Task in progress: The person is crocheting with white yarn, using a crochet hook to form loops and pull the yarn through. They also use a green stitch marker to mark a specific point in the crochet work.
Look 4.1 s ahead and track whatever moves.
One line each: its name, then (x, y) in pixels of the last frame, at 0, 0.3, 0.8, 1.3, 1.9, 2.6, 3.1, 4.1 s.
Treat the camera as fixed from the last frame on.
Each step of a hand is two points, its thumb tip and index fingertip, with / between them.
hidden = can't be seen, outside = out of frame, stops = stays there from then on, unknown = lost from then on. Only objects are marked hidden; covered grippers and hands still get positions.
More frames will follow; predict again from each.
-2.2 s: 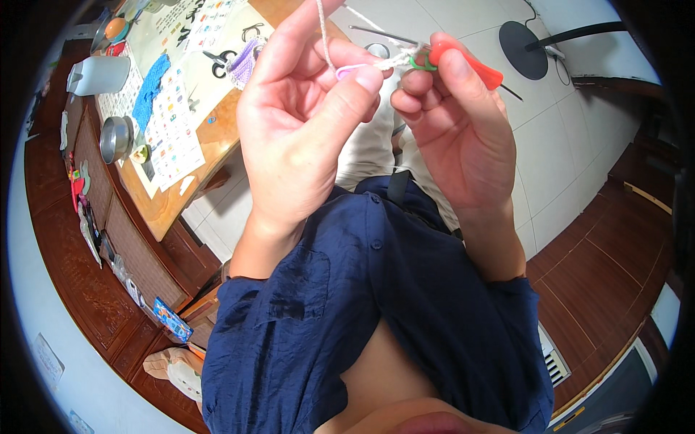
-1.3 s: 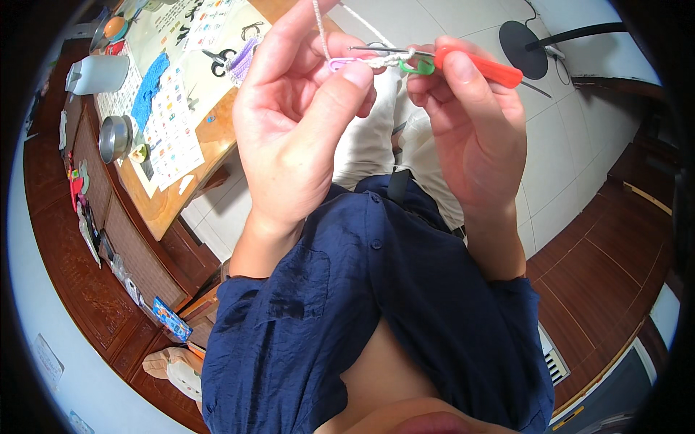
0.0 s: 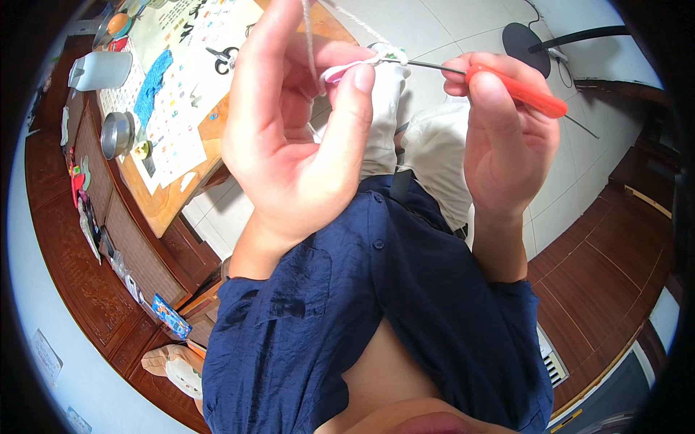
red-handled crochet hook: (491, 79) (477, 91) (429, 111) (453, 88) (500, 70) (474, 73) (460, 74) (420, 109)
white yarn crochet piece: (380, 59) (372, 57) (376, 42) (379, 51) (380, 64) (377, 52) (372, 45) (376, 42)
green stitch marker: (390, 55) (395, 51) (403, 44) (403, 46) (400, 69) (397, 60) (386, 62) (385, 51)
pink stitch marker: (336, 75) (331, 80) (339, 63) (345, 67) (343, 77) (343, 71) (337, 61) hidden
left hand: (365, 64)/outside (357, 63)/outside (358, 61)/(310, 3) (369, 58)/outside (368, 71)/outside (374, 69)/outside (367, 56)/outside (373, 51)/outside
right hand: (485, 88)/(468, 53) (461, 99)/(457, 64) (389, 95)/(410, 71) (401, 78)/(420, 60) (496, 69)/(476, 45) (446, 69)/(443, 42) (424, 74)/(430, 51) (380, 84)/(389, 58)

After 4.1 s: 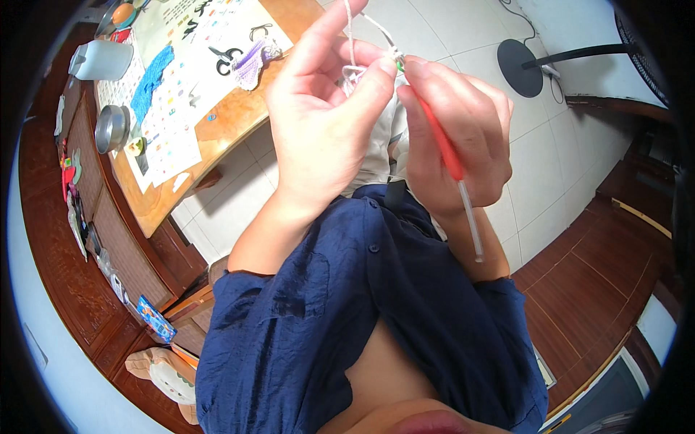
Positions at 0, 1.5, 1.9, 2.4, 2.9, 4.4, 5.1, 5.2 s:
red-handled crochet hook: (432, 125) (493, 97) (473, 124) (488, 114) (469, 133) (491, 97) (485, 94) (485, 93)
white yarn crochet piece: (392, 56) (403, 66) (400, 68) (402, 69) (400, 71) (399, 68) (392, 71) (395, 72)
green stitch marker: (400, 66) (410, 74) (412, 74) (411, 76) stops
left hand: (390, 66)/(349, 6) (389, 78)/(323, 12) (390, 82)/(310, 5) (392, 76)/(296, 5) (391, 77)/(293, 1) (390, 71)/(282, 5) (400, 76)/outside (399, 73)/outside
right hand: (396, 98)/(409, 75) (476, 89)/(482, 67) (436, 104)/(458, 92) (454, 101)/(475, 82) (428, 106)/(454, 97) (486, 91)/(479, 72) (480, 96)/(472, 68) (480, 93)/(470, 65)

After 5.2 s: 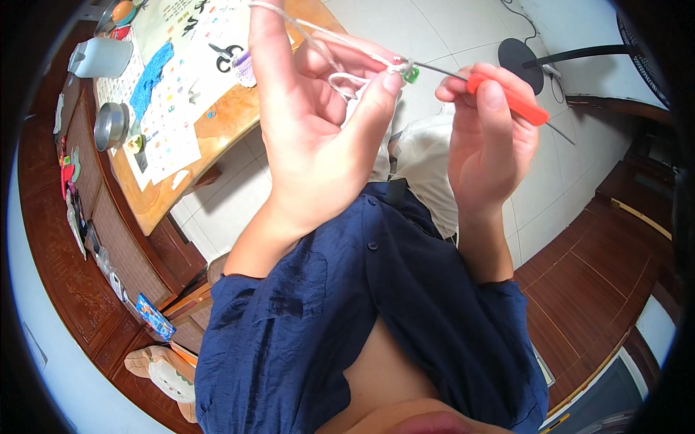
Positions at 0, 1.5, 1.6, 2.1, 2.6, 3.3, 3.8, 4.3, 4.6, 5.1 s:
red-handled crochet hook: (489, 91) (460, 82) (460, 82) (458, 81) (478, 98) (486, 105) (462, 113) (446, 131) (471, 109) (493, 102)
white yarn crochet piece: (399, 68) (420, 78) (421, 78) (416, 77) (403, 78) (399, 77) (393, 68) (398, 72) (395, 77) (400, 84)
green stitch marker: (410, 75) (426, 84) (427, 82) (426, 84) (409, 85) (400, 86) (399, 77) (405, 86) (405, 91) (408, 100)
pink stitch marker: hidden hidden hidden (380, 83) (365, 79) (359, 87) (354, 82) (355, 88) (355, 92) (364, 98)
left hand: (403, 70)/outside (409, 89)/(329, 8) (408, 88)/(326, 8) (401, 87)/(344, 12) (389, 84)/(324, 11) (390, 76)/outside (386, 76)/outside (380, 77)/(308, 12) (388, 83)/(292, 11) (390, 87)/(298, 4)
right hand: (483, 91)/(474, 63) (443, 88)/(452, 61) (443, 89)/(451, 60) (439, 87)/(447, 62) (475, 95)/(464, 72) (475, 102)/(473, 80) (425, 108)/(441, 88) (401, 109)/(418, 92) (434, 108)/(447, 87) (495, 99)/(472, 83)

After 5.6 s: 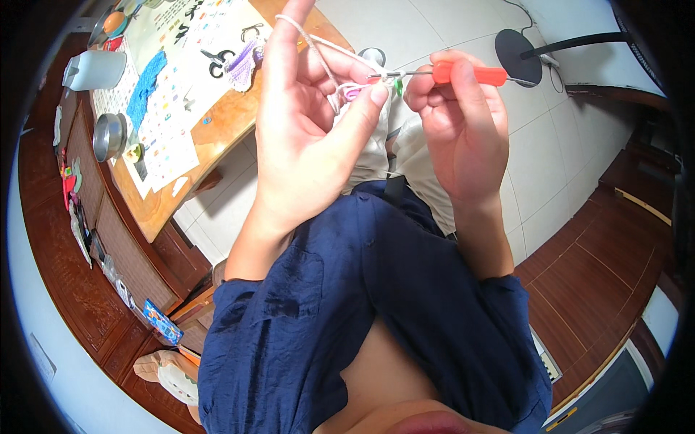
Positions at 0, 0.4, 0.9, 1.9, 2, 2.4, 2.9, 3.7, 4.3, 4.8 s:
red-handled crochet hook: (454, 73) (464, 76) (468, 81) (425, 75) (421, 73) (404, 69) (405, 76) (435, 79) stops
green stitch marker: (397, 88) (385, 91) (382, 88) (382, 83) (382, 81) (384, 83) (385, 90) stops
pink stitch marker: (352, 93) (342, 90) (339, 90) (339, 85) (339, 85) (340, 86) stops
left hand: (382, 86)/(294, 6) (369, 85)/(293, 10) (368, 82)/(296, 8) (368, 82)/(301, 12) (368, 83)/(301, 13) (368, 84)/(299, 14) (371, 85)/(300, 14) (372, 89)/(299, 6) (361, 82)/(295, 10) (371, 83)/(297, 10)
right hand: (471, 65)/(429, 57) (480, 65)/(439, 58) (479, 74)/(441, 62) (447, 65)/(407, 61) (442, 65)/(407, 61) (430, 67)/(406, 66) (426, 71)/(408, 73) (452, 70)/(417, 70) stops

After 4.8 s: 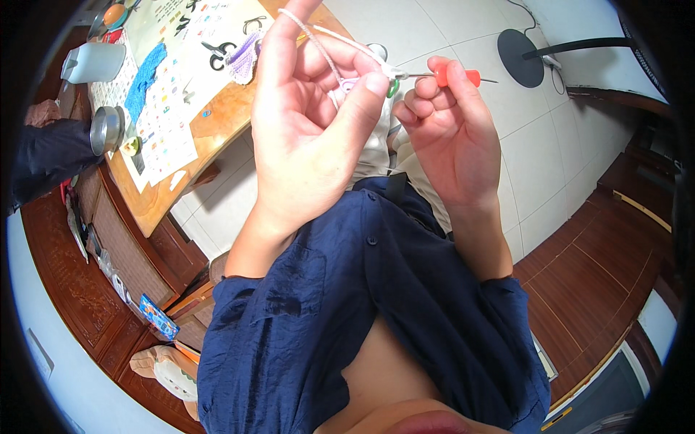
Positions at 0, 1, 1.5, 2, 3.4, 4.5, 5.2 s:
red-handled crochet hook: (447, 76) (453, 75) (454, 75) (449, 75) (477, 128) (522, 124) (561, 125)
white yarn crochet piece: (391, 74) (386, 71) (385, 72) (383, 76) (420, 67) (487, 75) (487, 89)
green stitch marker: (393, 88) (394, 84) (390, 85) (391, 90) (436, 77) hidden (495, 106)
pink stitch marker: (349, 85) (351, 82) (347, 83) (349, 88) (382, 79) (460, 75) hidden
left hand: (384, 77)/(307, 0) (376, 81)/(296, 5) (377, 80)/(299, 3) (375, 84)/(299, 7) (419, 73)/outside (491, 72)/outside (480, 96)/(481, 21)
right hand: (466, 68)/(427, 62) (472, 69)/(430, 62) (473, 67)/(428, 60) (469, 67)/(424, 63) (444, 109)/(458, 85) (487, 95)/(513, 76) (547, 119)/(545, 98)

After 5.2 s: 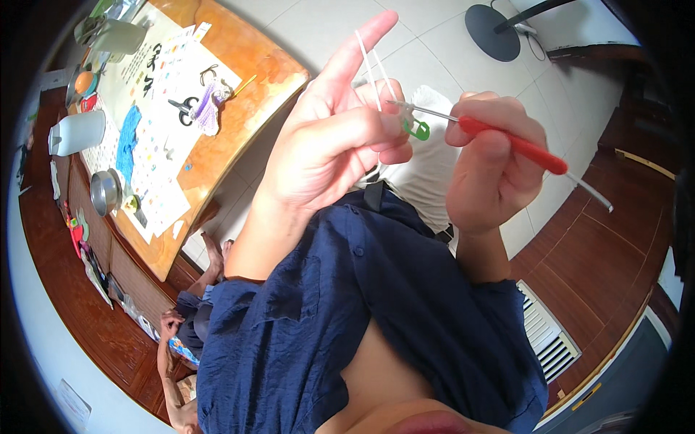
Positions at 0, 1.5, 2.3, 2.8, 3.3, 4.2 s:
red-handled crochet hook: (494, 136) (471, 129) (463, 140) (460, 124) (457, 122) (455, 120)
green stitch marker: (416, 129) (426, 117) (419, 131) (421, 126) stops
pink stitch marker: hidden (378, 105) (379, 119) (382, 125) (388, 128) (378, 115)
left hand: (385, 131)/(390, 28) (414, 118)/(365, 29) (408, 138)/(368, 47) (385, 129)/(364, 54) (382, 133)/(364, 54) (381, 128)/(375, 61)
right hand: (473, 134)/(467, 107) (439, 129)/(453, 95) (422, 141)/(443, 110) (432, 131)/(440, 101) (436, 128)/(438, 96) (432, 130)/(432, 93)

